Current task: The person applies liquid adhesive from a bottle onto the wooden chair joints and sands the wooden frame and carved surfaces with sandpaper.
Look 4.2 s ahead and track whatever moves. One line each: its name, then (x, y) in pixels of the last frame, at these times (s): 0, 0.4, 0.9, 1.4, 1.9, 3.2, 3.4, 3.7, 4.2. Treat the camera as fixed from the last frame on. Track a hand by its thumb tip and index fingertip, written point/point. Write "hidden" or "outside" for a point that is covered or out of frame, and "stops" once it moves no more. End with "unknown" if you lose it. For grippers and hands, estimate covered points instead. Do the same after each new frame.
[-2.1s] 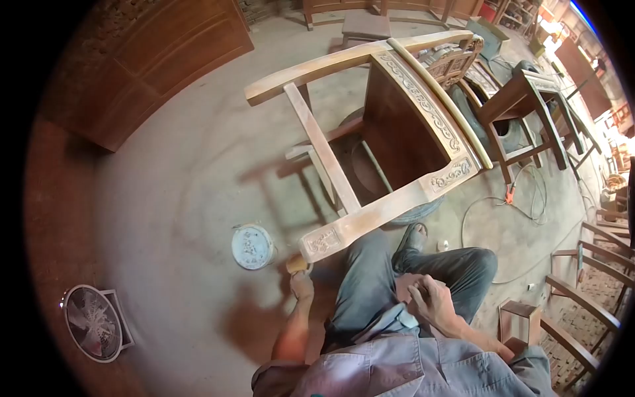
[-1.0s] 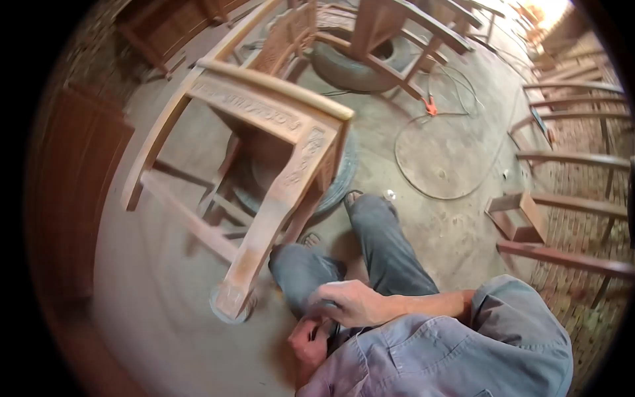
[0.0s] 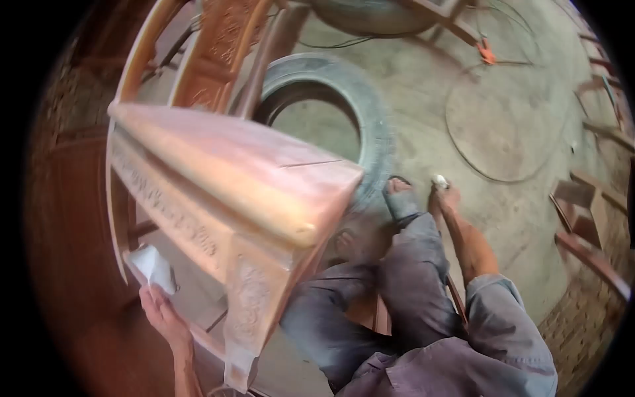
white glue bottle: (440, 183) (457, 201) outside outside outside outside outside stops
blue-backed sandpaper sheet: (152, 268) (152, 254) (145, 261) stops
orange-handled scraper knife: hidden (170, 327) (179, 314) stops
left hand: (154, 289)/(161, 286) (159, 276)/(160, 274) stops
right hand: (434, 182)/(440, 179) (445, 197)/(452, 190) outside/(333, 383) outside/(296, 384) outside/(285, 390) outside/(285, 394) outside/(286, 394) outside/(288, 389) outside/(289, 385)

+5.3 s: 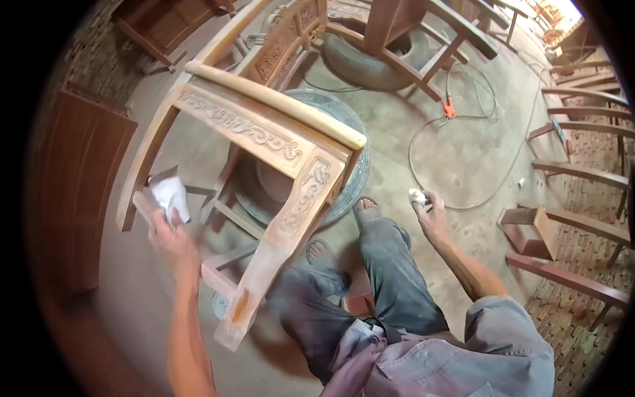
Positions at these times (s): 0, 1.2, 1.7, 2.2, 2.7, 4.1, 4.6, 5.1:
blue-backed sandpaper sheet: (170, 197) (176, 183) (278, 334) (291, 268) (269, 243) (234, 292) (232, 306) (302, 356)
left hand: (173, 212)/(167, 212) (183, 221)/(174, 215) (278, 340)/(287, 347) (200, 296)/(204, 294) (196, 301)/(201, 298) (198, 303)/(203, 297) (195, 302)/(200, 296) (319, 361)/(294, 355)
right hand: (413, 204)/(421, 194) (408, 215)/(412, 199) (320, 356)/(285, 367) (297, 286)/(261, 281) (293, 276)/(258, 272) (276, 322)/(238, 316) (273, 333)/(234, 331) (321, 352)/(306, 349)

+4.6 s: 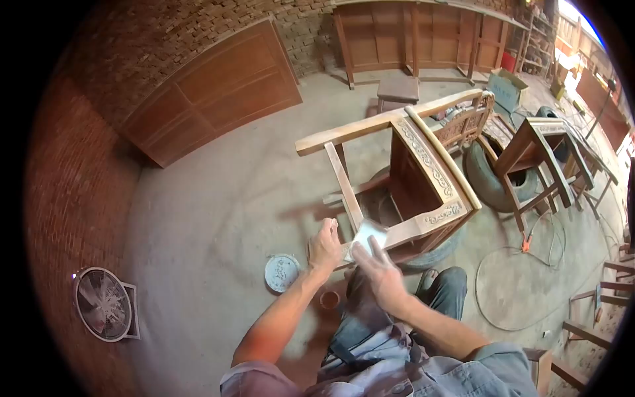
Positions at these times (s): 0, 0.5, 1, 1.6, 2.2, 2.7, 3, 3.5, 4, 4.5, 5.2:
blue-backed sandpaper sheet: (369, 237) (378, 299) (382, 284) (356, 173) (373, 180) stops
orange-handled scraper knife: hidden hidden hidden (398, 242) (399, 236) (403, 231) (401, 232) (387, 240) (393, 236) (381, 241) (367, 243)
left hand: (335, 223)/(334, 224) (386, 308)/(377, 292) (368, 283)/(367, 281) (348, 167)/(341, 165) (369, 178)/(363, 176) stops
right hand: (371, 274)/(355, 252) (391, 304)/(384, 296) (368, 329)/(367, 328) (419, 258)/(398, 236) (416, 244)/(390, 235) (420, 241)/(392, 235) (418, 241)/(388, 233) (409, 249)/(378, 242) (413, 247)/(381, 237) (402, 250)/(370, 242) (387, 251)/(355, 244)

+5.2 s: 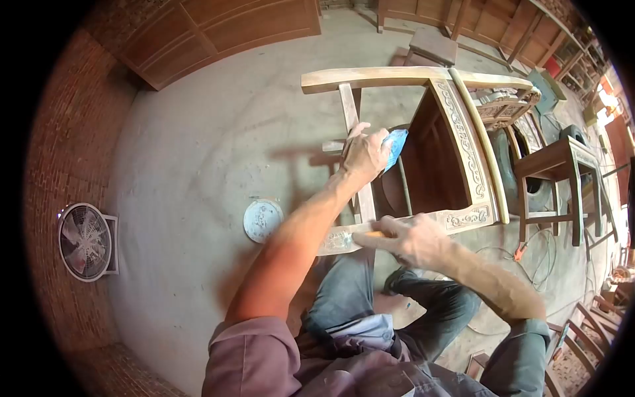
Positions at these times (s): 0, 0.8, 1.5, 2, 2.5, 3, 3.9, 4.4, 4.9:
blue-backed sandpaper sheet: (395, 147) (395, 147) (394, 147) (394, 147) (394, 147) (395, 146) (363, 331) (355, 334) (308, 218)
orange-handled scraper knife: (371, 234) (384, 234) (392, 233) (378, 234) (378, 237) (378, 242) (400, 313) (378, 302) (474, 169)
left hand: (392, 143)/(385, 142) (392, 142)/(386, 140) (392, 141)/(386, 139) (393, 142)/(386, 140) (392, 142)/(386, 138) (394, 142)/(388, 138) (350, 310)/(364, 295) (366, 336)/(364, 300) (329, 221)/(343, 206)
right hand: (393, 248)/(356, 234) (406, 246)/(372, 234) (407, 247)/(377, 232) (408, 249)/(373, 233) (392, 250)/(361, 233) (386, 267)/(364, 239) (382, 317)/(385, 308) (363, 311)/(364, 320) (481, 177)/(482, 165)

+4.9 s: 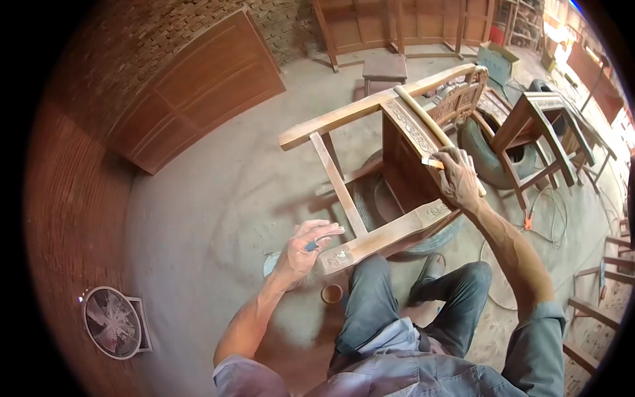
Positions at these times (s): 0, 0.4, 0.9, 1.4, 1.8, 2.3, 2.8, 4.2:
blue-backed sandpaper sheet: (312, 245) (323, 226) (323, 214) (323, 188) (318, 168) (315, 166) (308, 147) (344, 266)
left hand: (329, 243)/(336, 228) (332, 231)/(353, 219) (326, 209)/(346, 198) (315, 183)/(330, 162) (317, 165)/(325, 146) (312, 168)/(317, 147) (304, 153)/(309, 135) (342, 258)/(359, 241)

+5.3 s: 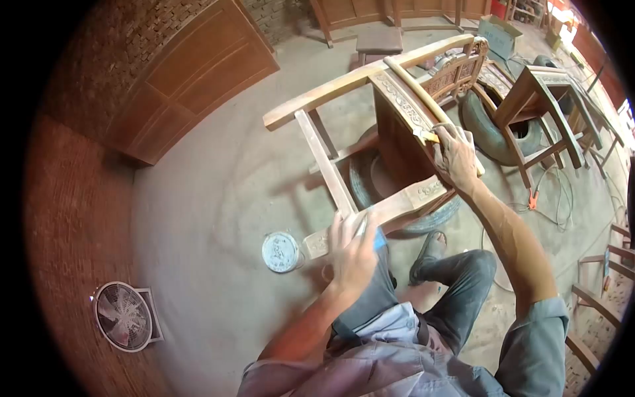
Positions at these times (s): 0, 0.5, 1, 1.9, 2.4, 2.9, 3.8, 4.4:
blue-backed sandpaper sheet: (378, 239) (352, 255) (379, 239) (341, 265) (337, 260) (338, 259) (365, 246) (392, 233)
left hand: (364, 238)/(373, 213) (341, 252)/(350, 225) (368, 237)/(375, 214) (336, 257)/(334, 235) (333, 252)/(330, 230) (332, 254)/(340, 233) (351, 245)/(366, 220) (381, 233)/(393, 203)

